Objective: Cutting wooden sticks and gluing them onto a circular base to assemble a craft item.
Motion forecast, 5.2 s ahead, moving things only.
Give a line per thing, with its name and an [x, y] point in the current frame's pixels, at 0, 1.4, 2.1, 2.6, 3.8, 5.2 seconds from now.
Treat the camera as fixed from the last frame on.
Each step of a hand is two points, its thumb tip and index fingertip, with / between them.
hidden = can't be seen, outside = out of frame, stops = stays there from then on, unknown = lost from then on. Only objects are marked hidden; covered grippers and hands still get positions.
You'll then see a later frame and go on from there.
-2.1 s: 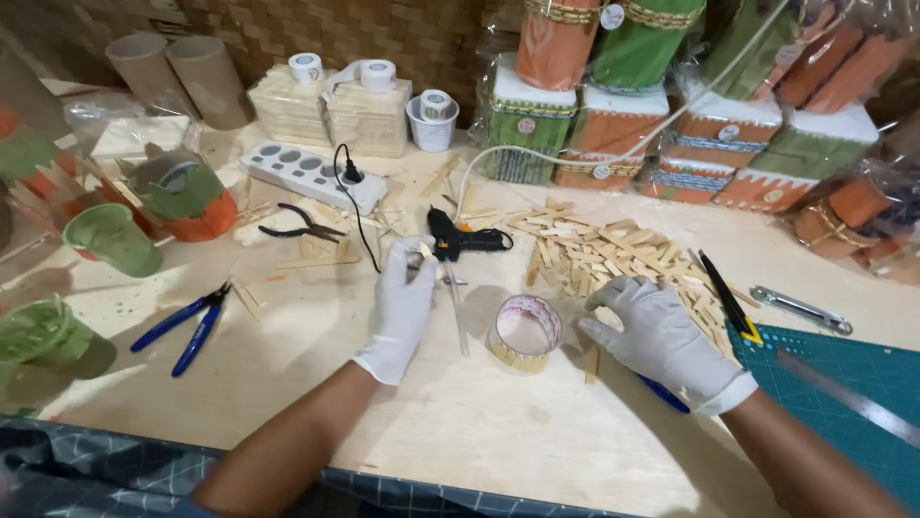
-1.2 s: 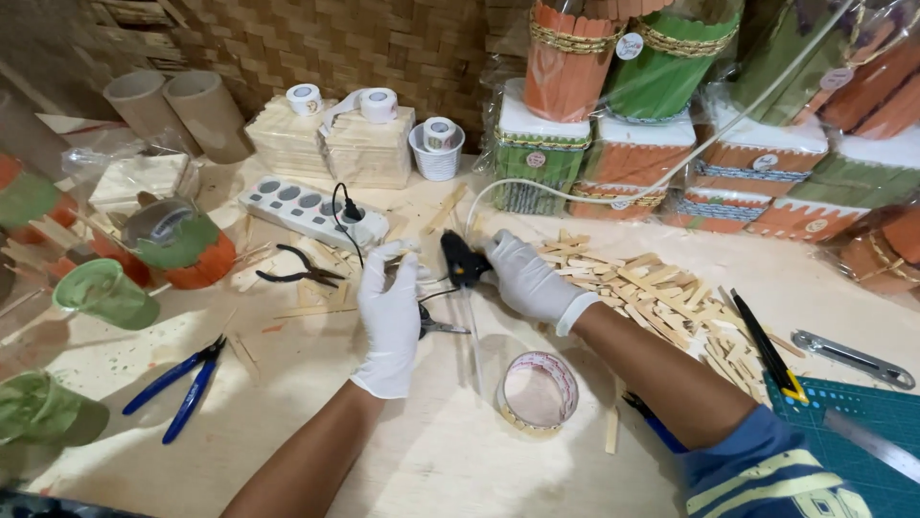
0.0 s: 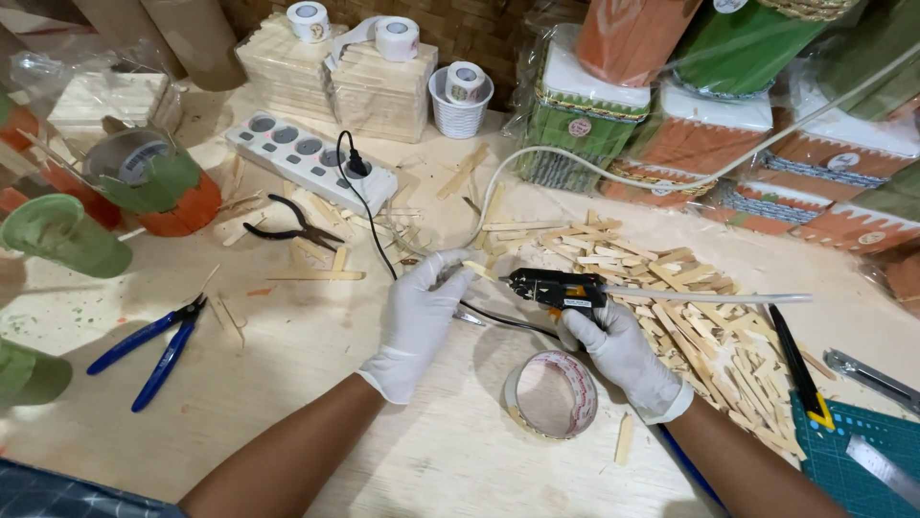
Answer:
black hot glue gun: [558, 289] [557, 291] [558, 289] [557, 291] [558, 292] [456, 239]
short wooden stick: [479, 269] [482, 281] [479, 282] [479, 281] [478, 283] [366, 216]
left hand: [472, 275]/[469, 253] [492, 290]/[485, 285] [489, 285]/[487, 280] [489, 286]/[483, 280] [487, 286]/[482, 282] [382, 220]/[377, 219]
right hand: [553, 315]/[558, 331] [560, 315]/[565, 340] [559, 317]/[567, 341] [560, 322]/[569, 344] [554, 318]/[562, 341] [480, 266]/[470, 223]

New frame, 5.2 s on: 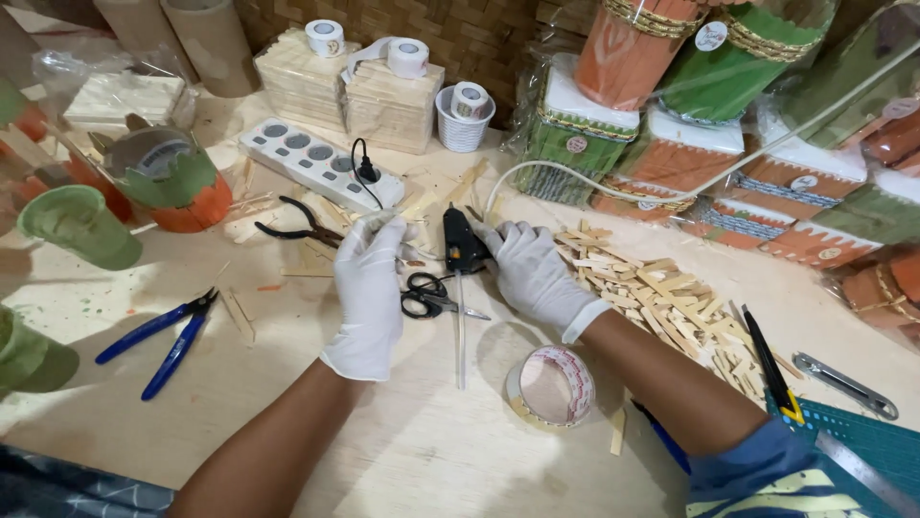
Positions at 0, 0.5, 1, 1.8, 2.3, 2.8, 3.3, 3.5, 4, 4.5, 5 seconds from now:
cardboard ring partly covered with sticks: [551, 386] [551, 386] [551, 386] [564, 362] [559, 367] [581, 414] [569, 394] [571, 383] [582, 403] stops
short wooden stick: [388, 216] [541, 328] [621, 411] [671, 355] [652, 379] [651, 379] [644, 411] [657, 398] [626, 409] [609, 413] [612, 411]
left hand: [403, 220]/[397, 219] [523, 327]/[522, 311] [617, 415]/[624, 402] [590, 408]/[600, 393] [569, 410]/[569, 394] [557, 421]/[568, 428] [603, 427]/[615, 400] [598, 427]/[613, 404] [612, 435]/[612, 419] [599, 436]/[611, 426] [599, 435]/[616, 418]
right hand: [486, 269]/[478, 228] [576, 324]/[560, 316] [624, 430]/[621, 415] [681, 376]/[680, 362] [664, 402]/[664, 388] [663, 403]/[662, 395] [658, 437]/[650, 427] [663, 421]/[668, 403] [650, 425]/[655, 411] [641, 432]/[638, 416] [645, 425]/[637, 411]

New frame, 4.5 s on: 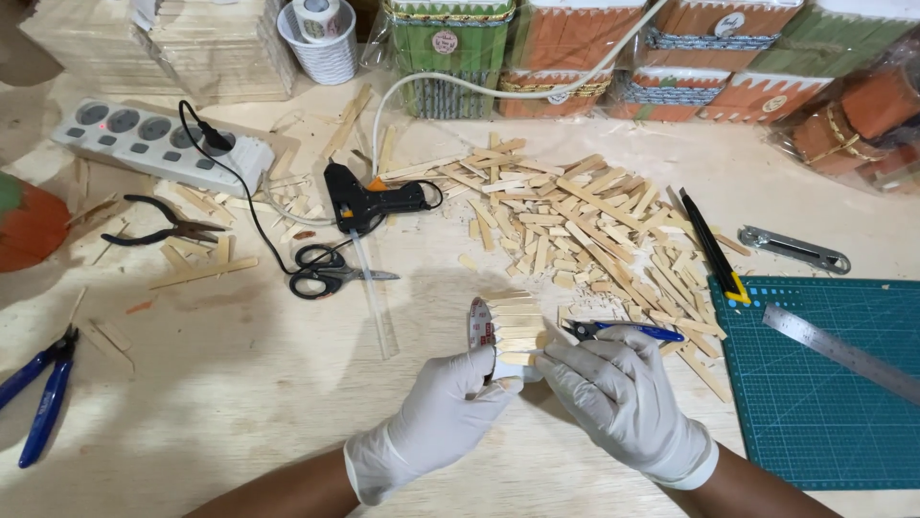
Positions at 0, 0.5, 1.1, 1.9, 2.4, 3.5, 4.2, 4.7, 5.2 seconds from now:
left hand: [515, 381]/[528, 366] [514, 381]/[531, 358] [514, 372]/[509, 374] [511, 365]/[524, 360] [504, 361]/[530, 365] [506, 369]/[530, 347] [506, 364]/[533, 345] [506, 365]/[532, 341] [518, 372]/[535, 342]
right hand: [556, 368]/[543, 357] [553, 365]/[538, 354] [541, 367]/[537, 360] [538, 375]/[536, 364] [542, 374]/[535, 344] [545, 374]/[544, 361] [548, 367]/[542, 354] [547, 364]/[545, 356] [542, 372]/[550, 371]

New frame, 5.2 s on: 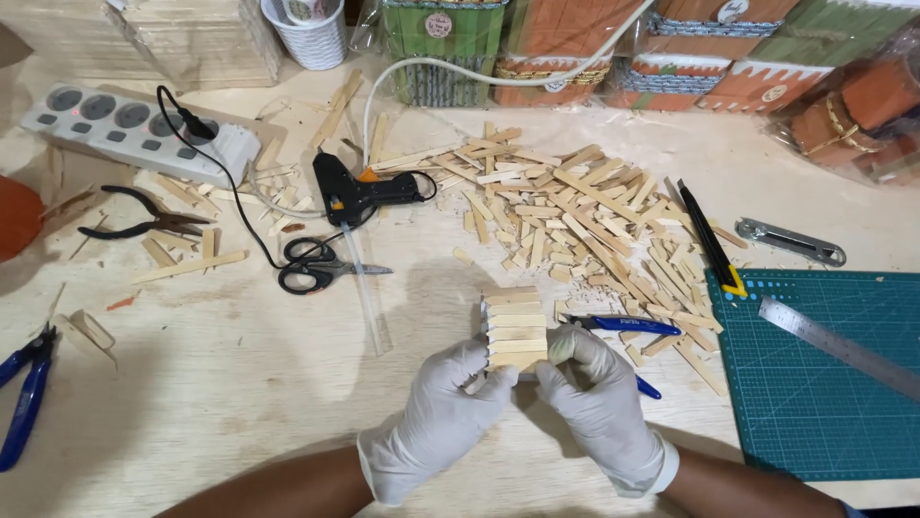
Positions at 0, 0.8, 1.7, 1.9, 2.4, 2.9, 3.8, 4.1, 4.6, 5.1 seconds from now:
cardboard ring partly covered with sticks: [513, 331] [509, 328] [500, 333] [501, 335] [466, 301] [472, 322] [478, 342] stops
short wooden stick: [517, 358] [515, 359] [509, 350] [509, 349] [487, 309] hidden hidden hidden hidden hidden
short wooden stick: hidden hidden [549, 370] [549, 370] [548, 364] [551, 316] [404, 210] [373, 210] [296, 196] [303, 185]
left hand: [514, 369]/[532, 338] [508, 364]/[521, 338] [501, 350]/[519, 336] [494, 352]/[527, 325] [474, 339]/[465, 326] [488, 371]/[493, 362] [394, 250]/[382, 228] [364, 228]/[353, 218] [301, 220]/[289, 212] [314, 208]/[303, 210]
right hand: [538, 368]/[547, 368] [530, 371]/[540, 364] [554, 352]/[535, 351] [563, 355]/[537, 330] [553, 367]/[553, 342] [571, 315]/[578, 305] [433, 199]/[441, 188] [389, 201]/[404, 185] [356, 168]/[360, 141] [384, 218]/[373, 174]

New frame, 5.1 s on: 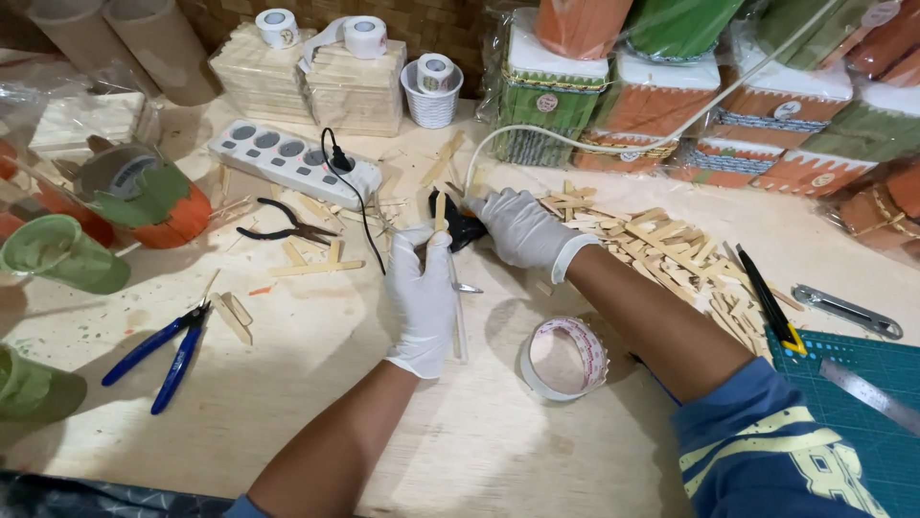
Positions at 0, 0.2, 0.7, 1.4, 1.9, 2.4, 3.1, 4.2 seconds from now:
black hot glue gun: [459, 223] [475, 202] [549, 216] [537, 237] stops
short wooden stick: [440, 210] [441, 211] [463, 218] [475, 224] stops
left hand: [440, 230]/[432, 231] [437, 231]/[429, 228] [470, 241]/[462, 240] [480, 250]/[469, 245] [482, 252]/[470, 245] stops
right hand: [478, 250]/[474, 212] [492, 224]/[490, 189] [533, 241]/[534, 259] [526, 260]/[535, 271] [526, 253]/[536, 270] [530, 255]/[542, 275] [530, 257]/[544, 281] [525, 253]/[535, 271]

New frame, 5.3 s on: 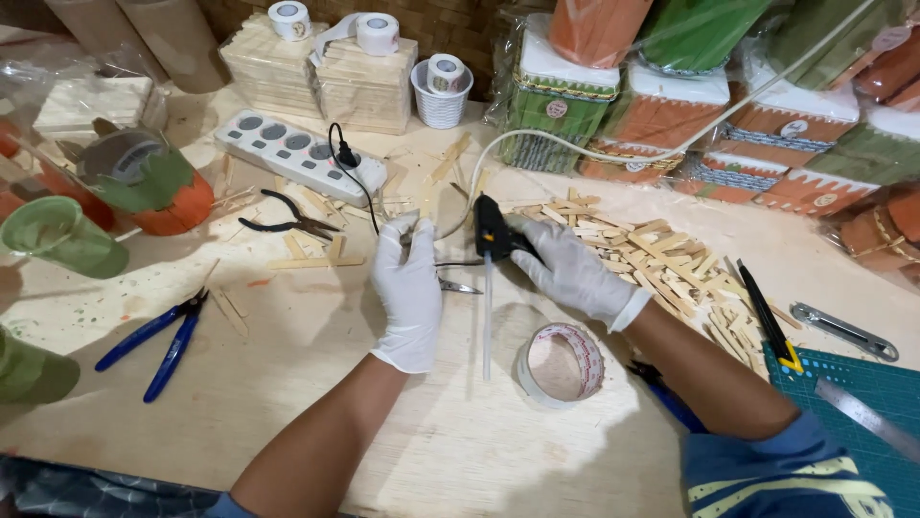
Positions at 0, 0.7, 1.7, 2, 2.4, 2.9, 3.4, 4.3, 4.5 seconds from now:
black hot glue gun: [496, 233] [469, 217] stops
cardboard ring partly covered with sticks: [559, 364] [559, 364] [573, 350] [587, 373] stops
short wooden stick: [421, 216] [519, 240] [698, 333] [665, 371] [608, 396] [601, 395] stops
left hand: [424, 224]/[419, 218] [517, 264]/[514, 259] [603, 393]/[585, 389] [617, 401]/[597, 358] [609, 412]/[611, 367] [604, 416]/[605, 385] [607, 401]/[614, 373] [599, 392]/[615, 399] [590, 392]/[600, 392]
right hand: [516, 256]/[509, 227] [498, 270]/[495, 255] [675, 349]/[690, 340] [675, 395]/[685, 385] [653, 414]/[633, 394] [639, 413]/[630, 393] [644, 411]/[628, 395] [633, 403]/[640, 385] [651, 392]/[646, 379]

